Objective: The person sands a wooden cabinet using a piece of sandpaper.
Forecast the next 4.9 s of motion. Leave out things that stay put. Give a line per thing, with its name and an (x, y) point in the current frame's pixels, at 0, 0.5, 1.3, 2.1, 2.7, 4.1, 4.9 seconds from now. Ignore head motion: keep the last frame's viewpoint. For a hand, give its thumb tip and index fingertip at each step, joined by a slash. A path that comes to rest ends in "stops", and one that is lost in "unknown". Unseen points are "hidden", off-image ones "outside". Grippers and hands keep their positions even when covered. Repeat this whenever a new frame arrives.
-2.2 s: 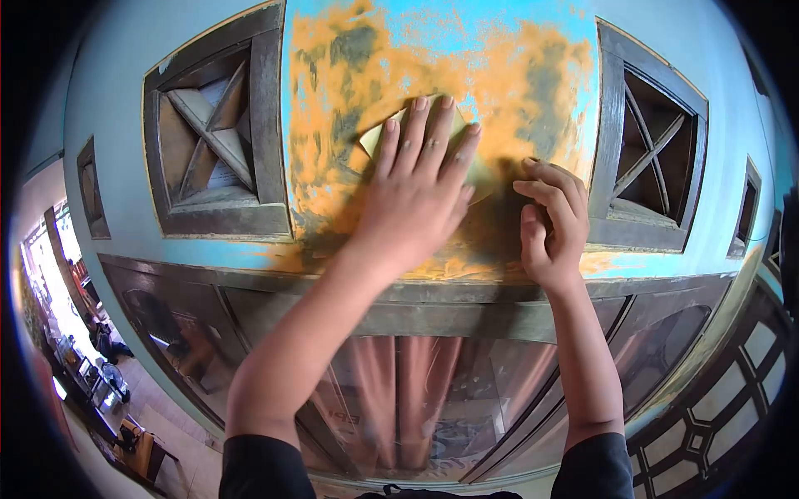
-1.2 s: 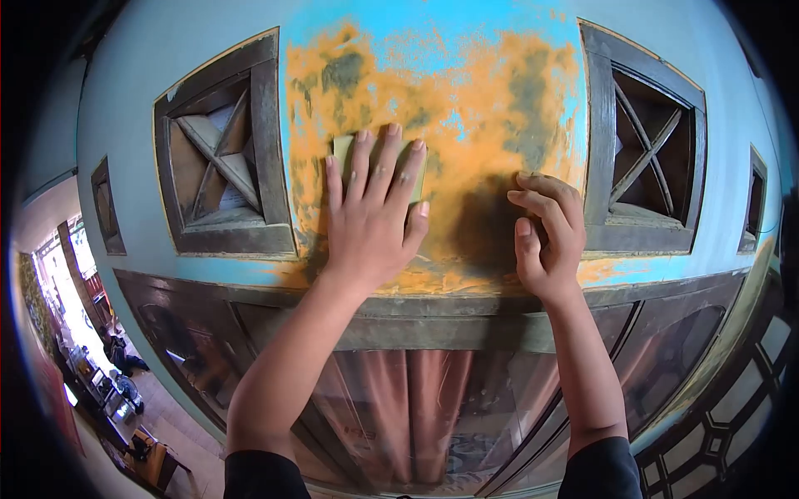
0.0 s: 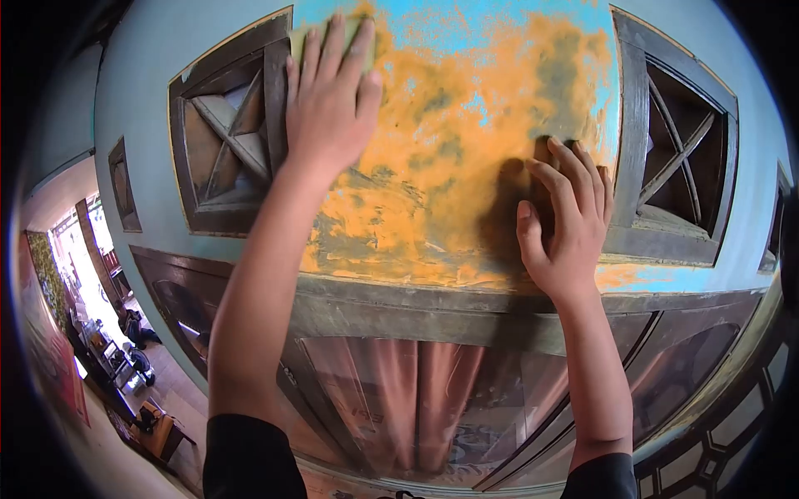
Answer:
yellow-green sandpaper sheet: (332, 52) (377, 143) (467, 206) (418, 19) (393, 18) hidden hidden
left hand: (370, 73)/(371, 24) (416, 184)/(423, 124) (490, 244)/(508, 192) (452, 41)/outside (428, 47)/outside (473, 36)/outside outside
right hand: (531, 205)/(535, 161) (532, 66)/(545, 16) (559, 82)/(559, 35) (559, 69)/(555, 25) (528, 43)/(545, 0) (559, 53)/(560, 16) (574, 50)/(573, 19)

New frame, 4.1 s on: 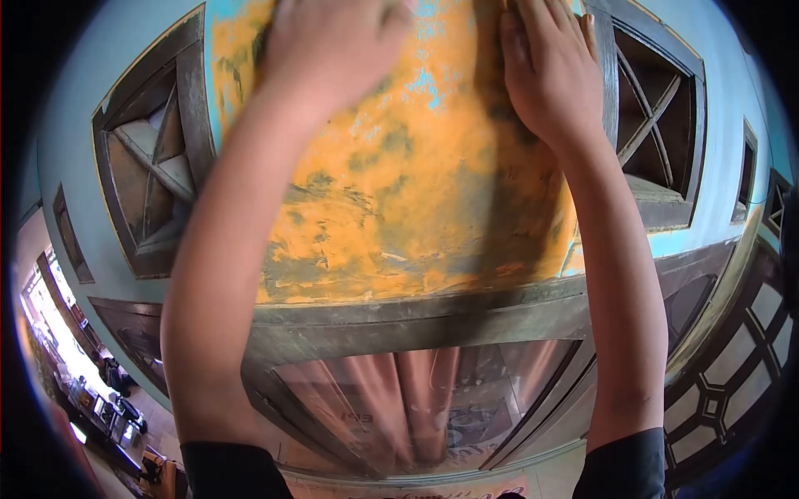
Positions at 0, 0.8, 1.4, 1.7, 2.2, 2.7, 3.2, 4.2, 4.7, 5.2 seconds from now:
yellow-green sandpaper sheet: hidden hidden (269, 35) hidden hidden hidden (438, 74) (308, 284) (236, 310) (225, 306)
left hand: (415, 2)/outside outside (330, 82)/(326, 13) outside outside outside (471, 145)/(485, 49) (381, 321)/(338, 258) (282, 328)/(243, 287) (282, 340)/(242, 291)
right hand: (521, 17)/outside (541, 12)/outside (536, 40)/outside (551, 48)/outside (555, 51)/(569, 2) (550, 75)/(572, 22) (573, 80)/(575, 41) (486, 274)/(504, 220) (464, 305)/(495, 254) (458, 315)/(487, 272)

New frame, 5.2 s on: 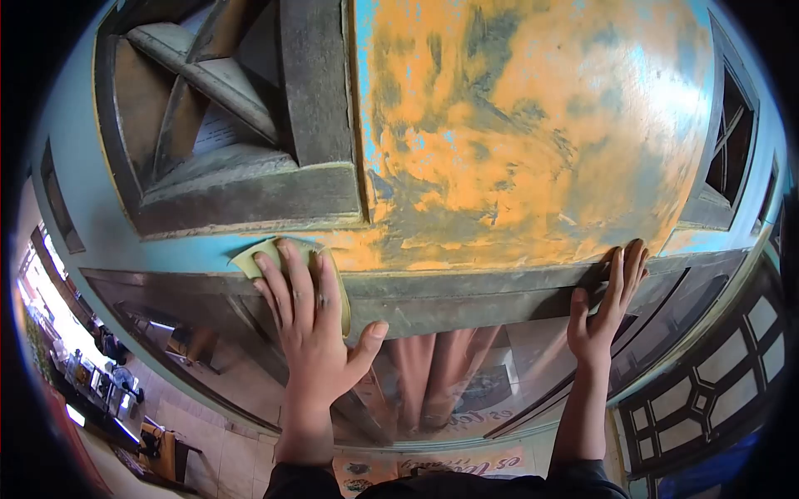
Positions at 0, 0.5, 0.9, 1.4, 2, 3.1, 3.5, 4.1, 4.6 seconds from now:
yellow-green sandpaper sheet: (295, 277) (397, 265) (419, 95) outside (499, 41) (637, 123) (634, 92) (671, 109) (657, 98)
left hand: (385, 321)/(322, 253) (470, 324)/(439, 247) (528, 202)/(482, 66) (602, 72)/outside (577, 149)/(548, 26) (622, 197)/(635, 177) (518, 143)/(536, 61) outside outside
right hand: (580, 286)/(618, 246) (599, 272)/(624, 229) (646, 116)/(652, 55) (652, 131)/(657, 72) (665, 152)/(673, 100) (694, 220)/(682, 130) (607, 150)/(597, 65) (632, 138)/(636, 61) (615, 136)/(605, 62)

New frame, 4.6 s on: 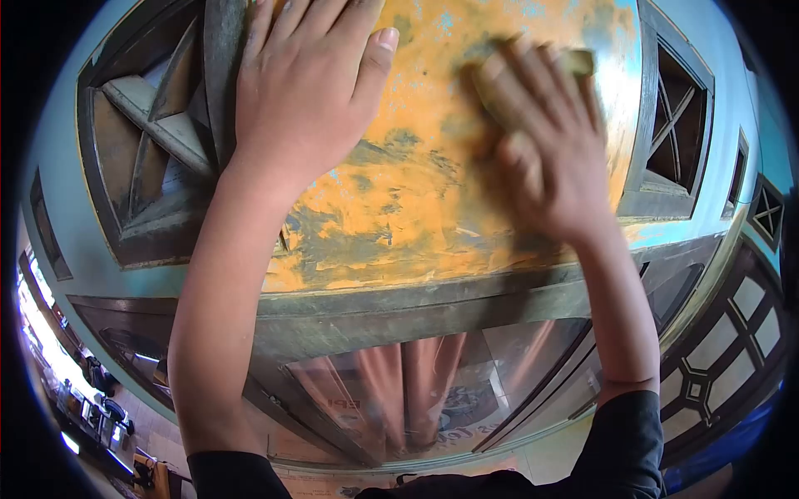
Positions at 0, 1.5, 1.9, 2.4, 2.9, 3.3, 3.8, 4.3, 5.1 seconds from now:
yellow-green sandpaper sheet: (539, 95) (523, 137) (542, 219) (537, 249) (609, 231) (573, 251) (582, 256) (556, 248) (502, 258)
left hand: (382, 23)/outside (379, 182)/(382, 107) (361, 285)/(340, 228) (366, 288)/(333, 232) (365, 304)/(339, 254) (365, 310)/(344, 261) (367, 313)/(347, 264) (370, 317)/(350, 273) (372, 324)/(363, 281)
right hand: (493, 144)/(478, 74) (485, 187)/(455, 126) (493, 248)/(501, 195) (502, 286)/(500, 241) (539, 248)/(557, 200) (532, 277)/(546, 237) (533, 284)/(546, 245) (510, 289)/(523, 235) (445, 300)/(435, 257)

